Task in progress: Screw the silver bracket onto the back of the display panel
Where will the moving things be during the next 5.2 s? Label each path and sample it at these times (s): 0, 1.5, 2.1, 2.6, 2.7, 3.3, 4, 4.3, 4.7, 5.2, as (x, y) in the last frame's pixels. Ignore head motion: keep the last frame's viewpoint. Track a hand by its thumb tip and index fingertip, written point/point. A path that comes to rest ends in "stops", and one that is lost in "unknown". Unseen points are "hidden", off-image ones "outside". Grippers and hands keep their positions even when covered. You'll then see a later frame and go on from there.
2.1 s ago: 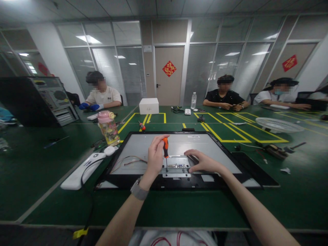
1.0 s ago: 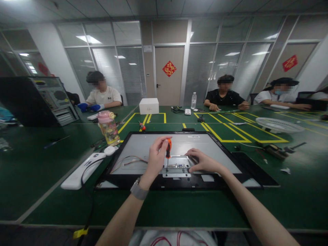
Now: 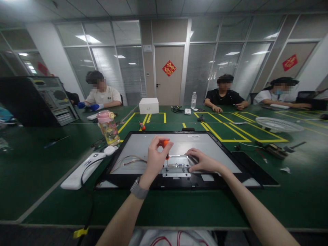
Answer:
left hand: (170, 143)/(169, 142) (163, 140)/(166, 139) (168, 142)/(169, 140) (168, 143)/(171, 140) (165, 142)/(171, 140) (162, 140)/(167, 142) (163, 141)/(167, 138) (161, 141)/(168, 138) (167, 142)/(168, 141) (166, 141)/(169, 139)

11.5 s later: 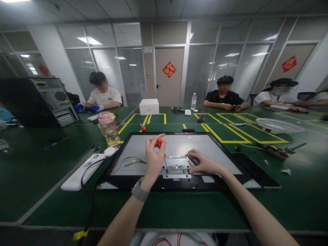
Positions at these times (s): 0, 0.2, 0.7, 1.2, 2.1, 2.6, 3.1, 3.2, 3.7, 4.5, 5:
orange and black screwdriver: (163, 154) (164, 154) (164, 154) (165, 155) (164, 155) (164, 154) (163, 154) (163, 154) (168, 152) (167, 150) (174, 154)
left hand: (163, 141)/(164, 136) (159, 141)/(165, 136) (165, 142)/(168, 140) (164, 143)/(168, 140) (167, 143)/(167, 140) (162, 141)/(166, 140) (162, 141)/(166, 139) (159, 140)/(164, 137) (172, 146)/(172, 138) (164, 141)/(161, 136) (173, 146)/(171, 141)

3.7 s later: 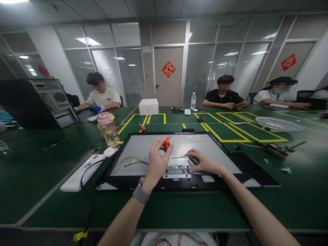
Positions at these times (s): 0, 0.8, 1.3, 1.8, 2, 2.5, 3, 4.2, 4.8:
orange and black screwdriver: (167, 152) (166, 150) (174, 154) (181, 158) (179, 156) (177, 156) stops
left hand: (171, 145)/(171, 138) (163, 141)/(161, 136) (173, 146)/(170, 141) (180, 153)/(183, 145) (178, 151)/(182, 144) (175, 148)/(180, 145) (173, 147)/(177, 144) stops

